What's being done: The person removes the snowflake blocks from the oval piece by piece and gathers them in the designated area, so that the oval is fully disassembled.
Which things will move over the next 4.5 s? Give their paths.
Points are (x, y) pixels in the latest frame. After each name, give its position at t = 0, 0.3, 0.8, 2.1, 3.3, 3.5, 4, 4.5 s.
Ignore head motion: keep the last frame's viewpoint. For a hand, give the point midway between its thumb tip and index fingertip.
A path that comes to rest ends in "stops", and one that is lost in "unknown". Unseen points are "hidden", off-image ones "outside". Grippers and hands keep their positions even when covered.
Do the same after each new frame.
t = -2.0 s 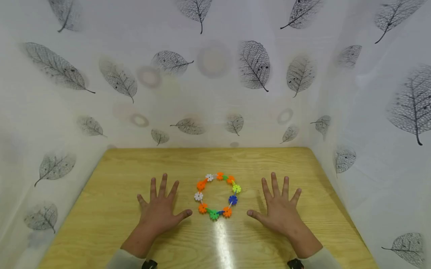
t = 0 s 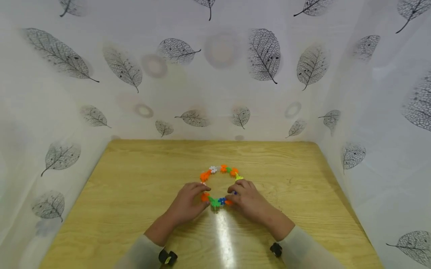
oval chain of colorful snowflake blocks: (221, 188) (221, 184) (219, 186) (221, 195) (224, 198) (224, 200) (226, 200) (226, 205)
orange snowflake block: (229, 203) (228, 194) (228, 185) (228, 185) (237, 182) (236, 182) (234, 185) (233, 187)
left hand: (210, 197) (216, 193) (224, 187) (224, 189) (219, 190) (221, 196) (228, 202) (228, 215)
right hand: (227, 203) (226, 195) (226, 186) (225, 188) (236, 184) (235, 184) (234, 188) (232, 189)

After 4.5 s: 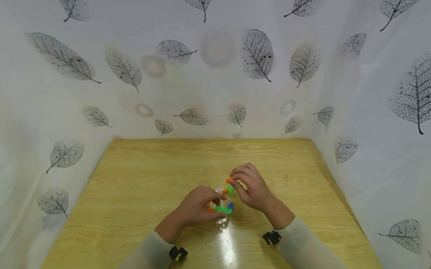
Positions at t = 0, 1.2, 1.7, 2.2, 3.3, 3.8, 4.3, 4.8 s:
orange snowflake block: (230, 181) (227, 183) (224, 182) (217, 175) (178, 179) stops
left hand: (226, 208) (223, 184) (221, 183) (214, 177) (174, 178) (174, 178) (175, 178) (197, 181)

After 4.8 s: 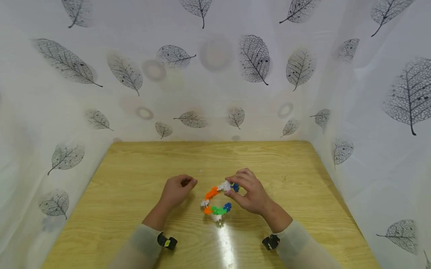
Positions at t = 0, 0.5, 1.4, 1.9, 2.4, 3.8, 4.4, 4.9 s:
white snowflake block: (227, 185) (224, 186) (221, 187) (220, 186) (198, 174) (169, 181) stops
left hand: (196, 183) (219, 187) (218, 188) (215, 186) (195, 175) (165, 180) (165, 181) (168, 178)
right hand: (224, 188) (221, 189) (225, 191) (226, 190) (234, 187) stops

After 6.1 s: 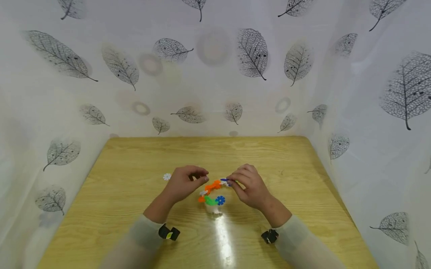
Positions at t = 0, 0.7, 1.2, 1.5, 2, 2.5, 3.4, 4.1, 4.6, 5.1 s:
dark blue snowflake block: (225, 180) (221, 180) (219, 181) (219, 181) (218, 181) (203, 172) (169, 166) (157, 175) stops
left hand: (208, 177) (218, 182) (218, 182) (217, 182) (215, 183) (201, 175) (166, 167) (153, 174) stops

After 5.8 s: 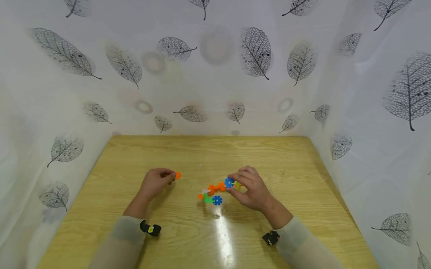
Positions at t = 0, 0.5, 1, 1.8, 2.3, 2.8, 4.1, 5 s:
light blue snowflake block: (229, 182) (227, 183) (224, 185) (221, 187) (220, 185) (218, 184) (190, 173) (161, 170)
left hand: (175, 175) (195, 180) (209, 185) (218, 187) (217, 187) (216, 185) (187, 173) (157, 170)

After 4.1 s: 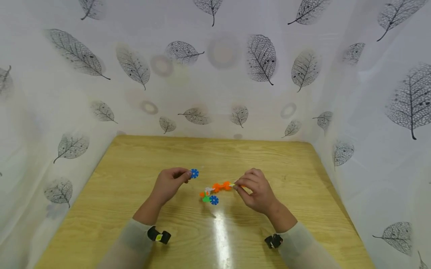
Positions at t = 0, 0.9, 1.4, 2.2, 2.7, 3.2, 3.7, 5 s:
light blue snowflake block: (194, 173) (165, 170) (157, 174) stops
left hand: (191, 174) (161, 170) (152, 174) (150, 175) (150, 175) (165, 170) (189, 173) (223, 189)

